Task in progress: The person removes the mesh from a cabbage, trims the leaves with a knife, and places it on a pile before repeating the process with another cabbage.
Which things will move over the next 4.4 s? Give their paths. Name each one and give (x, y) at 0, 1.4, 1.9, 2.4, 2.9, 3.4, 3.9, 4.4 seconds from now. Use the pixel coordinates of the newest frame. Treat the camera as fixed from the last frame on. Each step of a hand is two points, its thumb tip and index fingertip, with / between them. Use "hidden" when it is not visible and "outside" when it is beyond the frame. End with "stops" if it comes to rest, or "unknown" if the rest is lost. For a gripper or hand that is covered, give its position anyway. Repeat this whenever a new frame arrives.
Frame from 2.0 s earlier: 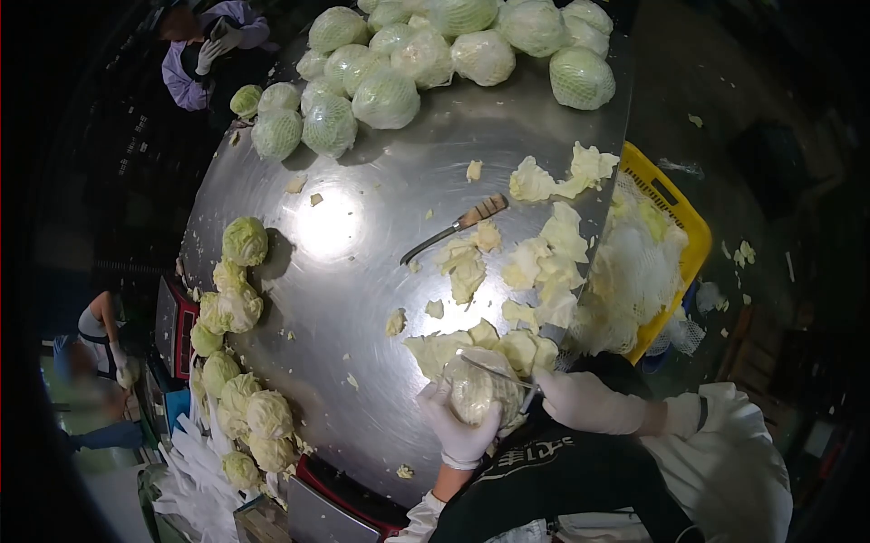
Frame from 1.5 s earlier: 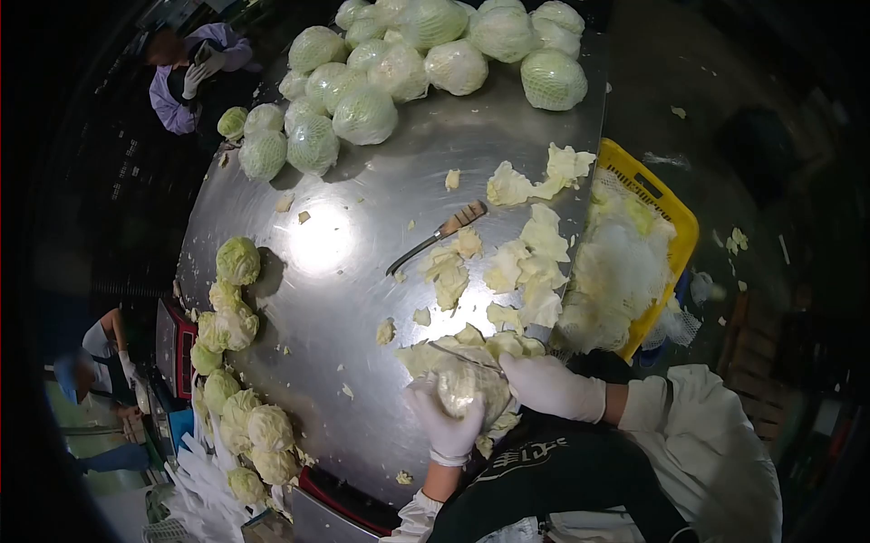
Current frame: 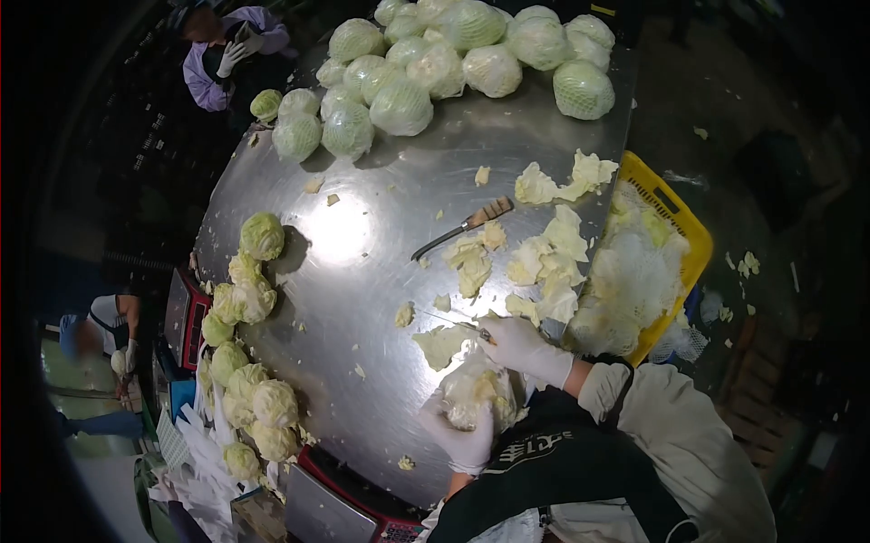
pale yellow-green cabbage: (476, 395) (463, 417) (452, 404) (459, 407) (469, 417) (448, 387) (429, 415) (483, 395)
curved knife with thin steel blade: (465, 326) (437, 351) (477, 321) (548, 293) (612, 266) (516, 309) (621, 262) (495, 350)
white foam mesh sleeve: (476, 398) (454, 424) (448, 420) (434, 429) (453, 437) (466, 397) (454, 421) (454, 421)
clear plastic wrap: (480, 383) (466, 402) (467, 392) (514, 350) (585, 330) (631, 296) hidden hidden
left hand: (485, 405)/(444, 398) (479, 429)/(425, 414) (434, 410)/(425, 381) (427, 398)/(443, 369) (431, 409)/(449, 384) (468, 407)/(426, 370) (393, 430)/(405, 383) (424, 390)/(411, 377)
right hand: (473, 346)/(481, 337) (460, 367)/(455, 356) (470, 379)/(461, 366) (539, 331)/(522, 321) (591, 311)/(596, 288) (517, 343)/(518, 332) (610, 295)/(614, 287) (497, 400)/(491, 354)

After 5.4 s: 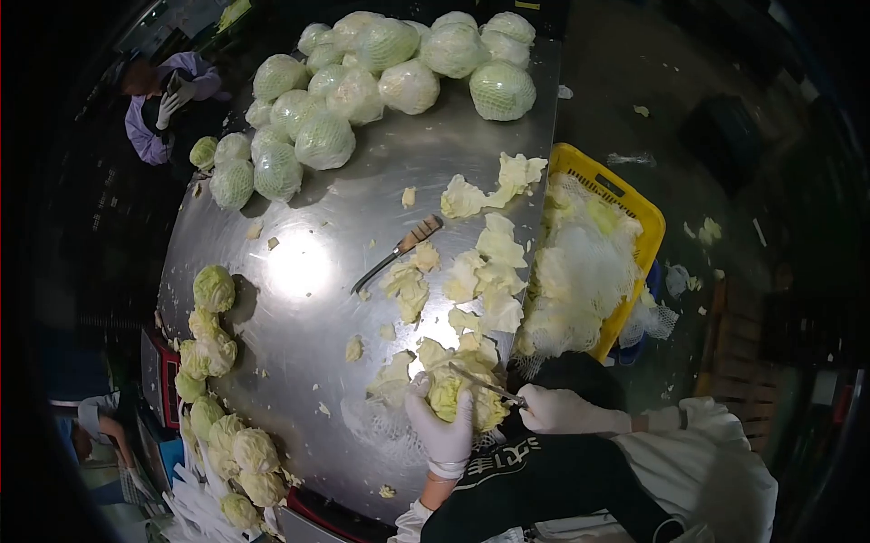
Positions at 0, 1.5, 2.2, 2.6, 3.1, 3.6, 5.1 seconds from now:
pale yellow-green cabbage: (465, 394) (412, 409) (407, 426) (414, 400) (417, 389) (429, 383) (431, 432)
curved knife with thin steel blade: (500, 391) (454, 361) (443, 400) (438, 355) (444, 392) hidden (424, 392)
left hand: (468, 394)/(431, 381) (373, 433)/(409, 398) (377, 441)/(400, 416) (414, 419)/(360, 399) (435, 397)/(391, 387) (440, 390)/(391, 386) (466, 458)/(410, 436)
right hand: (523, 409)/(532, 400) (449, 399)/(445, 383) (442, 430)/(431, 390) (442, 389)/(436, 358) (465, 402)/(450, 358) (461, 354)/(451, 329) (448, 418)/(425, 378)

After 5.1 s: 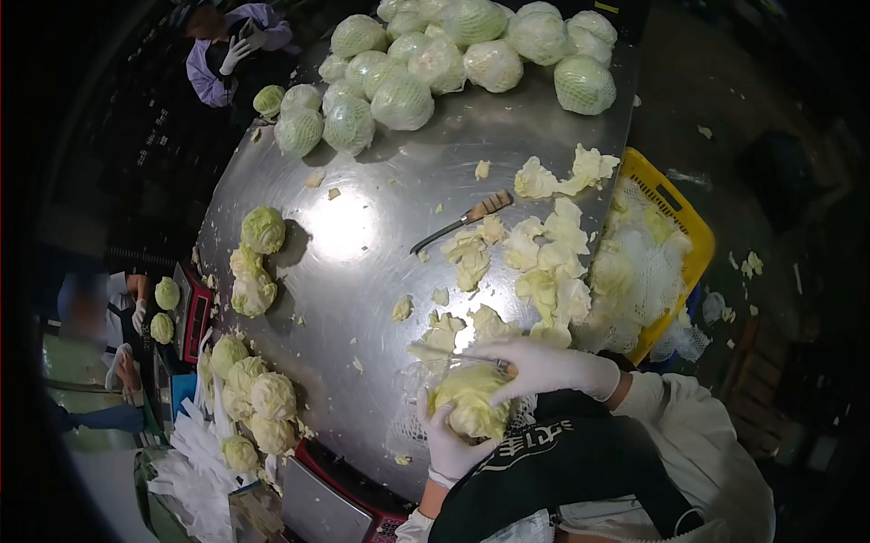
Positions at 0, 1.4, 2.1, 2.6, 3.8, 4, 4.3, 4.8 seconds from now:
pale yellow-green cabbage: (472, 400) (456, 392) (457, 383) (473, 376) (458, 366) (459, 367) (455, 393) (450, 385)
curved knife with thin steel blade: (476, 358) (471, 349) (485, 372) (473, 319) (474, 361) (461, 345) (493, 283) (491, 373)
heap of loose cabbage leaves: (548, 271) (548, 271) (548, 271) (548, 271) (548, 271) (548, 271) (535, 284) (541, 275)
left hand: (497, 434)/(449, 402) (473, 428)/(425, 386) (484, 406)/(421, 371) (496, 400)/(438, 368) (487, 385)/(446, 367) (489, 383)/(453, 366) (479, 426)/(440, 416) (467, 414)/(429, 408)
right hand: (495, 388)/(479, 345) (474, 392)/(465, 355) (497, 388)/(488, 350) (484, 338)/(479, 319) (493, 371)/(486, 335) (483, 352)/(477, 322) (509, 310)/(503, 309) (521, 386)/(512, 344)

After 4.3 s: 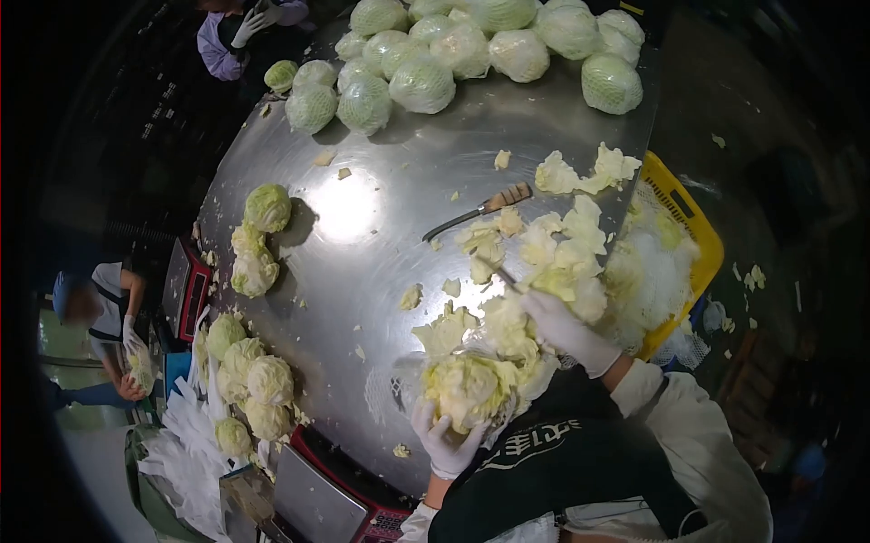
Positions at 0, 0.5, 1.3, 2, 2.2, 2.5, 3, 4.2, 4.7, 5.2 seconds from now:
pale yellow-green cabbage: (464, 390) (459, 381) (487, 386) (473, 383) (458, 386) (469, 381) (471, 381) (441, 380) (413, 394) (399, 396)
curved knife with thin steel blade: (508, 278) (505, 373) (490, 355) (499, 288) (497, 325) (495, 343) (493, 327) (493, 328) (481, 321) (443, 373)
left hand: (485, 424)/(447, 413) (474, 411)/(436, 404) (500, 417)/(477, 401) (497, 412)/(461, 387) (490, 416)/(439, 389) (506, 405)/(455, 380) (507, 409)/(453, 377) (456, 410)/(418, 374) (407, 411)/(400, 371) (420, 403)/(403, 368)
right hand: (525, 307)/(517, 305) (536, 388)/(528, 343) (510, 374)/(499, 329) (507, 315)/(508, 306) (499, 362)/(495, 327) (494, 379)/(483, 351) (500, 360)/(496, 323) (500, 364)/(479, 340) (500, 349)/(484, 327) (462, 404)/(440, 353)

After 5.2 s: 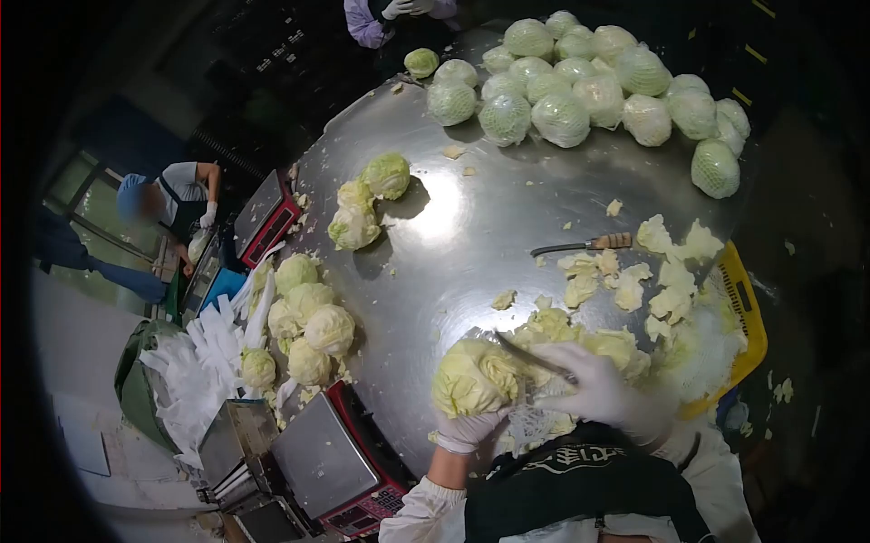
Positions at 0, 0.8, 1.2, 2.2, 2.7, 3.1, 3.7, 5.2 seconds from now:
pale yellow-green cabbage: (474, 379) (490, 369) (499, 367) (373, 380) stops
curved knife with thin steel blade: (541, 362) (583, 317) (524, 420) (587, 368) (681, 358) (722, 378) (709, 397) (713, 419)
curved knife with ridged wooden handle: (585, 244) (585, 244) (585, 244) (585, 244) (585, 244) (585, 244) (562, 256) (734, 339)
white foam mesh sleeve: (523, 424) (523, 424) (523, 424) (523, 424) (602, 343) (690, 346) (733, 372) hidden
heap of loose cabbage leaves: (585, 337) (585, 337) (585, 337) (585, 337) (649, 326) (692, 340) (700, 348) (700, 348)
left hand: (489, 392)/(491, 354) (463, 365)/(504, 348) (487, 372)/(510, 348) (409, 334)/(369, 327) (632, 365)/(625, 326) (688, 284)/(686, 277) (561, 264)/(553, 258) (721, 371)/(732, 359)
right hand: (546, 395)/(546, 344) (577, 353)/(584, 327) (536, 407)/(520, 390) (590, 386)/(597, 387) (672, 375)/(671, 370) (712, 389)/(709, 389) (703, 408)/(701, 410) (709, 418)/(708, 415)

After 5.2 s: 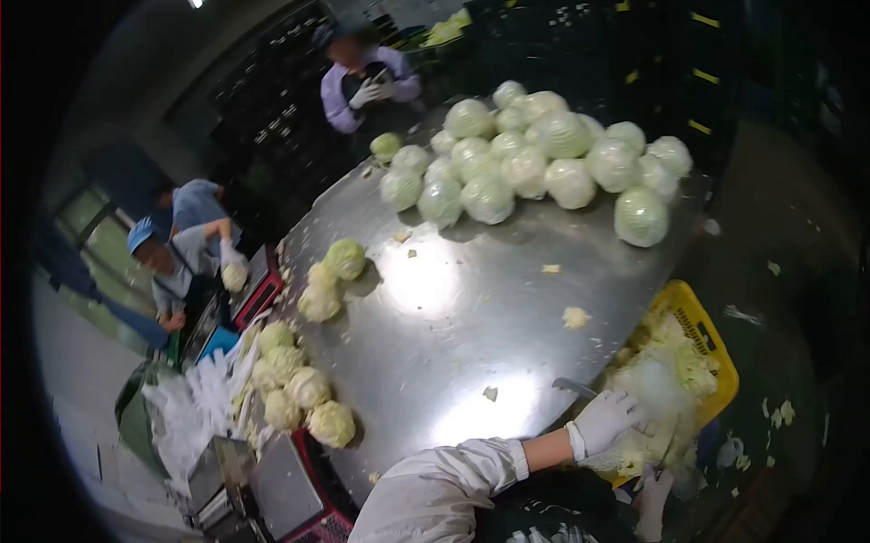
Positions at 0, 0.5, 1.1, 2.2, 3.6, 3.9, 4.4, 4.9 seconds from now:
pale yellow-green cabbage: (330, 424) (330, 424) (287, 397) hidden hidden hidden hidden hidden
curved knife with thin steel blade: (652, 468) (546, 417) (496, 410) hidden (521, 351) (480, 399) (471, 432) (466, 412)
curved knife with ridged wooden handle: (594, 395) (387, 319) stops
green cabbage in mesh and plastic wrap: (640, 217) (640, 217) (640, 217) hidden (480, 400) (445, 442) (447, 435) (448, 429)
left hand: (627, 424)/(637, 412) (391, 415)/(386, 395) (306, 399)/(308, 385) unknown
right hand: (646, 468)/(646, 465) (535, 437)/(534, 430) (491, 424)/(491, 419) unknown

